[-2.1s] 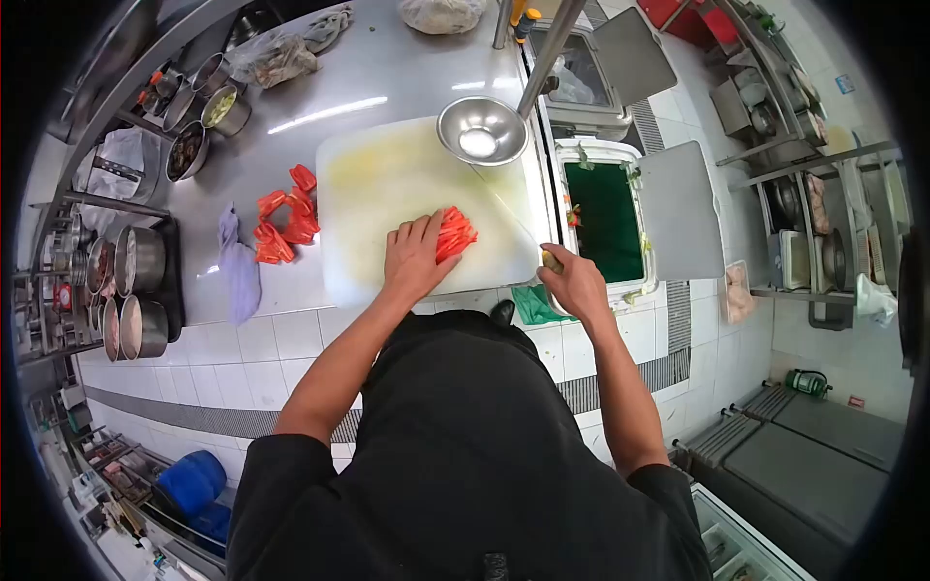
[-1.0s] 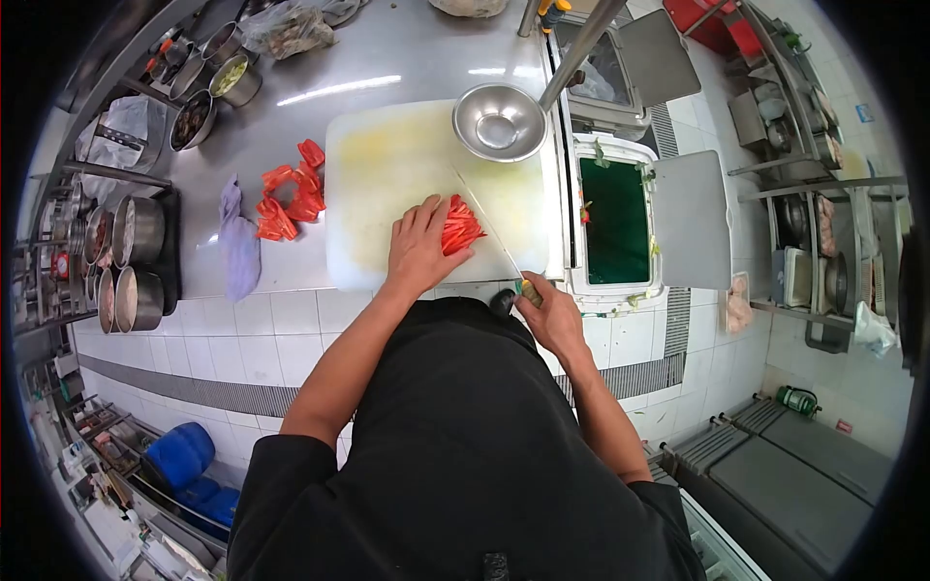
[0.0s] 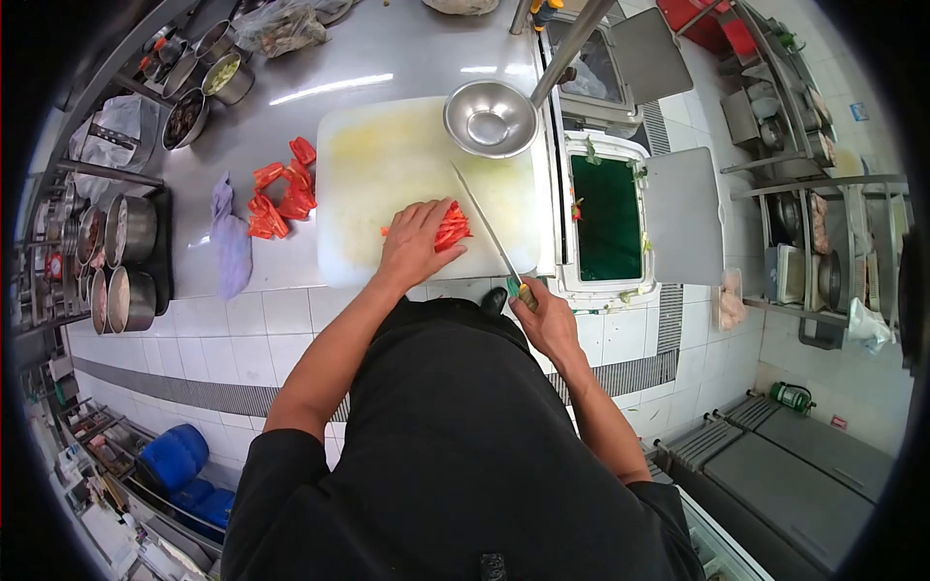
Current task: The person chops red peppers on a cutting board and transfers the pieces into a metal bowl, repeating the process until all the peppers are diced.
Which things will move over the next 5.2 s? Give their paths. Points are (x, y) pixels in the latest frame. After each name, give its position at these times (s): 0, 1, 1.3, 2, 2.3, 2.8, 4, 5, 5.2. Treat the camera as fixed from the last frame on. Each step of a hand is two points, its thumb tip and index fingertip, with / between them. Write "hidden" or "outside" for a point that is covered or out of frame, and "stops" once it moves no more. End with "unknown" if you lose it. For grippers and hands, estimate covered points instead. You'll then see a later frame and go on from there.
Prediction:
chef's knife with yellow handle: (493, 238) (477, 239) (469, 221) (462, 224) (476, 226) (455, 221) (470, 251) (459, 241) (443, 215)
left hand: (459, 244)/(449, 200) (451, 217)/(449, 211) (454, 221)/(451, 209) (449, 219)/(448, 213) (446, 223)/(445, 211) (446, 221)/(444, 214) (437, 226)/(436, 217) (444, 238)/(437, 219) (441, 240)/(435, 219)
right hand: (514, 301)/(522, 280) (507, 300)/(521, 294) (496, 277)/(511, 268) (494, 280)/(509, 273) (508, 286)/(524, 277) (486, 276)/(501, 268) (508, 310)/(521, 304) (496, 299)/(509, 290) (480, 272)/(494, 264)

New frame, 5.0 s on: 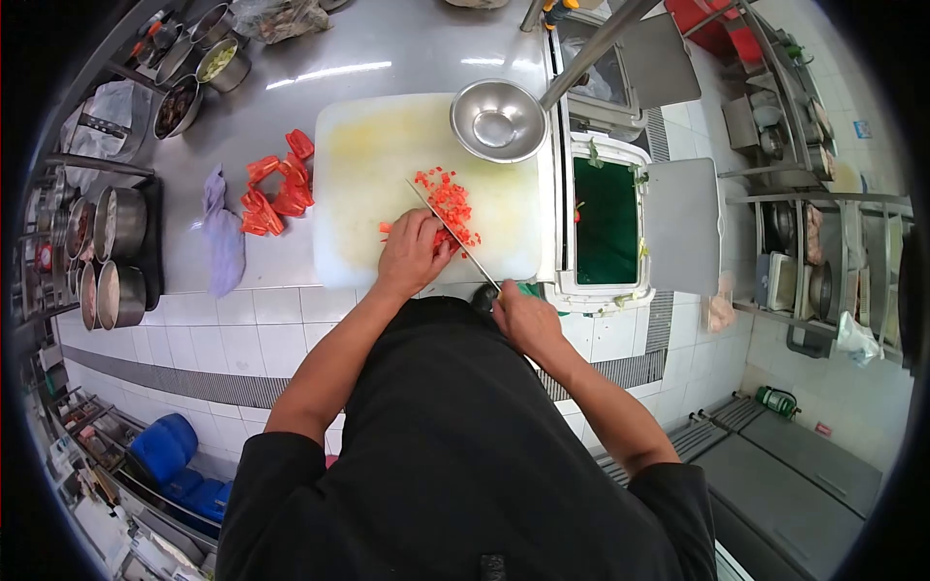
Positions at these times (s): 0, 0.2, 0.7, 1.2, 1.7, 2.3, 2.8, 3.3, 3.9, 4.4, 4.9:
chef's knife with yellow handle: (461, 245) (446, 219) (443, 226) (462, 254) (471, 265) (443, 231) (424, 218) (437, 239) (458, 261) (460, 267) (427, 233)
left hand: (445, 243)/(440, 223) (443, 245)/(438, 224) (435, 240)/(434, 224) (433, 239)/(432, 225) (440, 250)/(435, 231) (436, 252)/(430, 231) (431, 249)/(426, 231) (425, 246)/(424, 233) (429, 253)/(423, 234) (426, 253)/(420, 236) (421, 253)/(416, 237)
right hand: (496, 305)/(509, 297) (482, 280)/(496, 272) (480, 282)/(493, 275) (498, 314)/(511, 307) (513, 328)/(527, 316) (487, 289)/(499, 278) (466, 272)/(478, 262) (479, 294)/(492, 285) (505, 323)/(518, 314) (508, 327)/(522, 317) (475, 289)/(486, 277)

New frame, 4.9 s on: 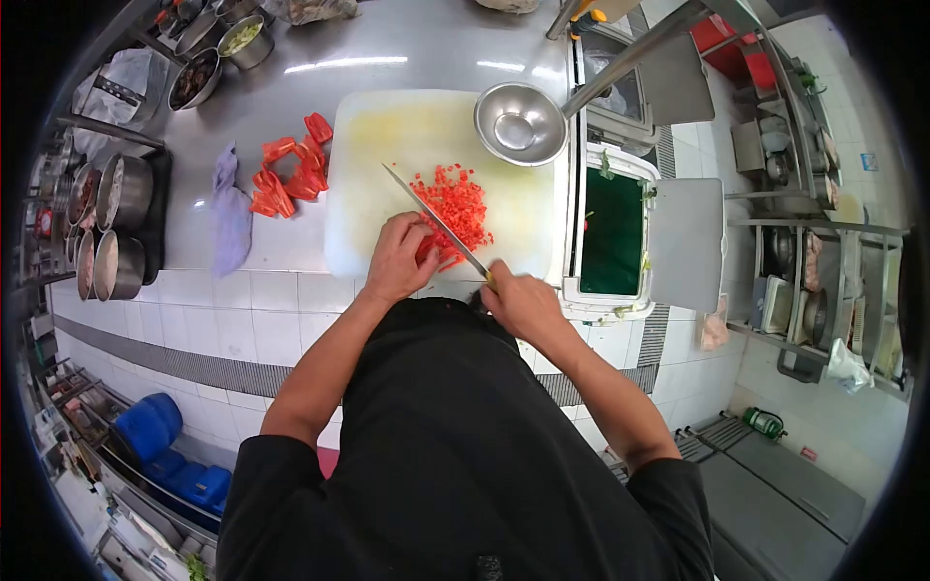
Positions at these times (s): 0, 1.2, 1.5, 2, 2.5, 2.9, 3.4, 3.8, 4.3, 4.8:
chef's knife with yellow handle: (443, 228) (425, 217) (460, 254) (430, 224) (428, 231) (463, 272) (448, 261) (418, 231) (453, 260) (421, 237)
left hand: (434, 247)/(431, 231) (433, 248)/(429, 230) (437, 254)/(431, 231) (430, 255)/(425, 237) (427, 253)/(424, 238) (425, 253)/(421, 240) (417, 256)/(412, 243) (418, 258)/(412, 244) (408, 252)/(408, 238) (416, 254)/(414, 243)
right hand: (486, 288)/(498, 277) (467, 274)/(480, 263) (504, 317)/(519, 305) (471, 285)/(484, 272) (469, 288)/(482, 278) (507, 332)/(522, 319) (497, 318)/(509, 304) (462, 286)/(475, 273) (497, 318)/(509, 304) (464, 292)/(476, 281)

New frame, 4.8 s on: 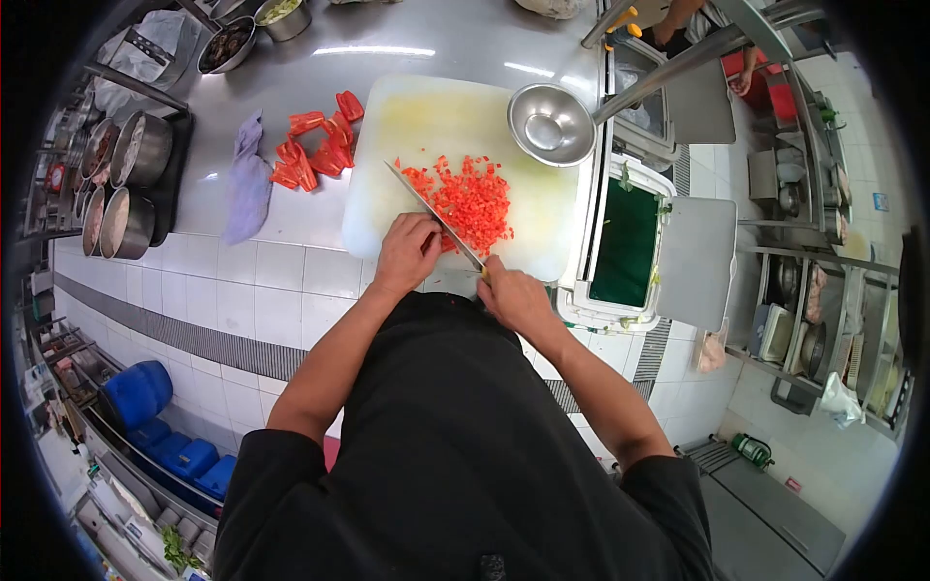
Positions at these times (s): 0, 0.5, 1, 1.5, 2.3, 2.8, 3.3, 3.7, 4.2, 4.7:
chef's knife with yellow handle: (443, 224) (462, 252) (472, 264) (462, 255) (442, 246) (451, 259) (452, 265) (432, 249) (418, 241) (405, 241)
left hand: (436, 240)/(435, 229) (436, 243)/(435, 231) (436, 244)/(435, 233) (430, 248)/(429, 237) (426, 244)/(425, 236) (423, 250)/(422, 242) (421, 253)/(420, 244) (414, 256)/(413, 248) (413, 257)/(411, 251) (407, 256)/(405, 251)
right hand: (481, 283)/(494, 273) (502, 315)/(515, 304) (514, 326)/(527, 317) (506, 317)/(519, 303) (486, 303)/(498, 292) (495, 317)/(508, 305) (498, 320)/(510, 307) (485, 304)/(497, 290) (470, 297)/(481, 280) (455, 291)/(466, 274)

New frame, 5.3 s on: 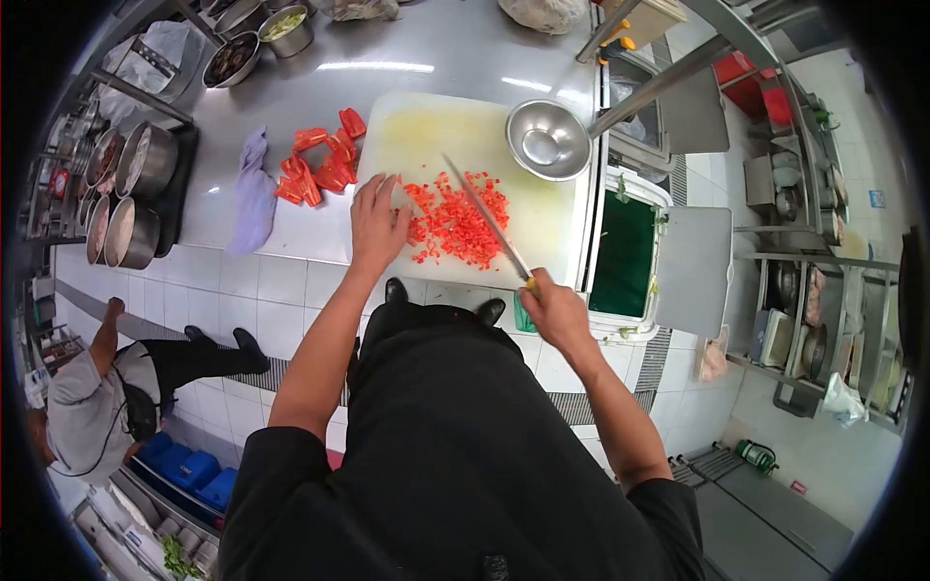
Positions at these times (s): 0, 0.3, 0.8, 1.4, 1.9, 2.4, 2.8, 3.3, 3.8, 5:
chef's knife with yellow handle: (494, 227) (539, 222) (503, 228) (477, 228) (549, 270) (504, 240) (549, 238) (519, 253) (500, 265) (593, 139)
bunch of cut red pepper: (458, 219) (482, 219) (474, 232) (455, 228) (472, 233) (462, 236) (474, 239) (467, 236) (482, 231) (546, 146)
left hand: (406, 205)/(392, 177) (481, 231)/(471, 193) (459, 225)/(424, 190) (540, 286)/(551, 247) (457, 197)/(447, 169) (436, 219)/(435, 194) (459, 203)/(458, 175) (434, 231)/(418, 199) (501, 228)/(480, 200) (557, 107)/(556, 115)
right hand: (522, 293)/(534, 281) (556, 278)/(567, 267) (547, 288)/(553, 267) (535, 293)/(555, 269) (579, 336)/(593, 310) (536, 300)/(538, 272) (568, 304)/(577, 282) (543, 313)/(547, 295) (509, 307)/(502, 310) (595, 190)/(603, 194)

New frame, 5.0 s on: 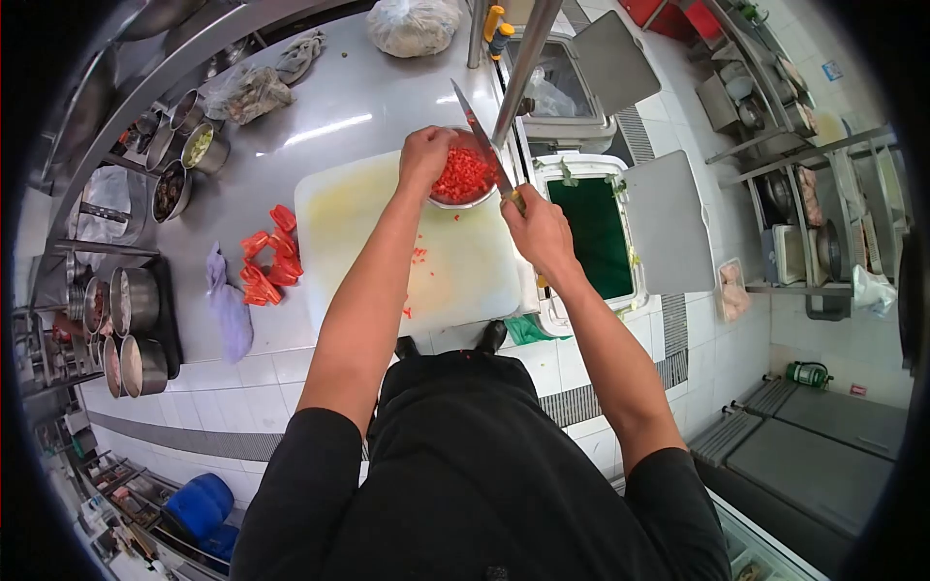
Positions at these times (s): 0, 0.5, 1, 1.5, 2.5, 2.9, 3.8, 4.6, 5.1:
chef's knife with yellow handle: (487, 151) (503, 189) (520, 223) (536, 300) (464, 293) (500, 284) (456, 320) (516, 273) (478, 345)
left hand: (449, 131)/(453, 139) (501, 176)/(481, 136) (502, 158)/(478, 115) (383, 142)/(386, 140) (387, 303)/(399, 278) (392, 291)/(403, 272) (405, 281)/(397, 258) (395, 233)/(404, 219) (398, 314)/(404, 306)
right hand: (507, 202)/(521, 200) (521, 192)/(510, 210) (540, 228)/(535, 250) (575, 353)/(574, 348) (510, 337)/(509, 317) (534, 322)/(533, 314) (487, 351)/(492, 361) (550, 303)/(549, 315) (512, 361)/(518, 370)

